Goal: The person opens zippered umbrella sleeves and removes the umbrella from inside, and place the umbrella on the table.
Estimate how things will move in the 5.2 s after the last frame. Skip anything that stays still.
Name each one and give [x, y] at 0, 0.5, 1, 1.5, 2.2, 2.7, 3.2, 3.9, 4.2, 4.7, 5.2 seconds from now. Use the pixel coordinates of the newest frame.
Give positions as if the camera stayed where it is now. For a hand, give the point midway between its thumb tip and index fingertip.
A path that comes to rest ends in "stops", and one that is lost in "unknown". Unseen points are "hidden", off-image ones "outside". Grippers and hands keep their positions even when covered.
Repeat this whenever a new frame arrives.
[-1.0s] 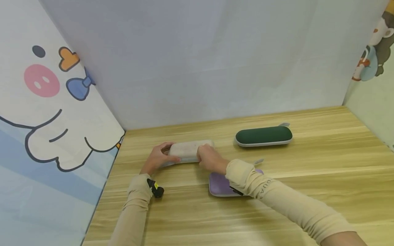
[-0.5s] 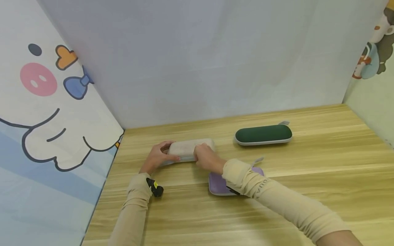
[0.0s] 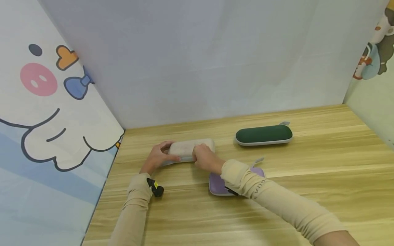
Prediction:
beige zippered umbrella case: [191, 150] [191, 150] [191, 150] [192, 150] [192, 149] [192, 149] [189, 151] [189, 153] [189, 157] [192, 162] [191, 163]
left hand: [177, 148] [177, 148] [177, 148] [177, 148] [177, 148] [177, 147] [178, 147] [174, 149] [172, 151] [173, 155] [172, 158]
right hand: [196, 161] [194, 161] [190, 160] [187, 161] [183, 160] [183, 160] [190, 145] [201, 136] [203, 142] [202, 150] [198, 147]

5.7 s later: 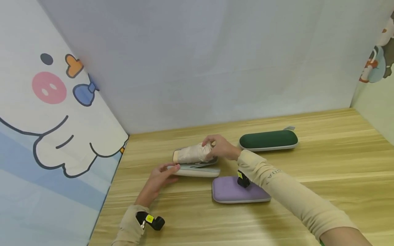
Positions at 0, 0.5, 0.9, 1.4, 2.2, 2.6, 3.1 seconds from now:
cream folded umbrella: [193, 154] [193, 153] [194, 153] [194, 149] [194, 137] [195, 131] [198, 130]
right hand: [201, 151] [202, 151] [203, 150] [206, 145] [205, 135] [206, 130] [207, 129]

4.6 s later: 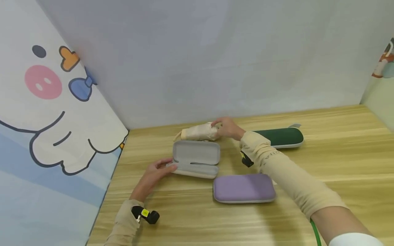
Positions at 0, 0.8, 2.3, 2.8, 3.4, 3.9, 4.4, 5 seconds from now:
left hand: [174, 161] [172, 157] [222, 119] [240, 121] [248, 130] [250, 136] stops
right hand: [210, 130] [229, 121] [282, 112] [288, 114] [289, 120] [284, 124] [283, 126] [282, 130]

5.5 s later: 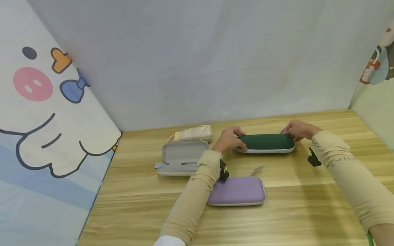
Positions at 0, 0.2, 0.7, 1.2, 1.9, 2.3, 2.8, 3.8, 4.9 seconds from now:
right hand: [274, 134] [275, 134] [275, 133] [279, 132] [282, 133] [284, 134] [285, 135] [286, 138] [288, 139]

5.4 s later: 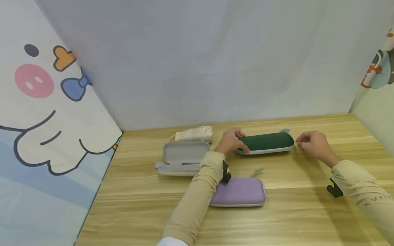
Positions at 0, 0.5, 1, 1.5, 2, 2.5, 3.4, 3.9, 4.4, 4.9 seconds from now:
right hand: [290, 142] [290, 143] [290, 145] [290, 146] [289, 147] [289, 148] [287, 150] [286, 151] [284, 152] [280, 152]

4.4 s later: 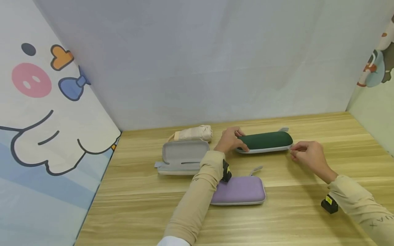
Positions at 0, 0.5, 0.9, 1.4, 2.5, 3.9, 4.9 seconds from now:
right hand: [282, 150] [279, 150] [279, 150] [278, 150] [277, 151] [271, 151] [269, 152]

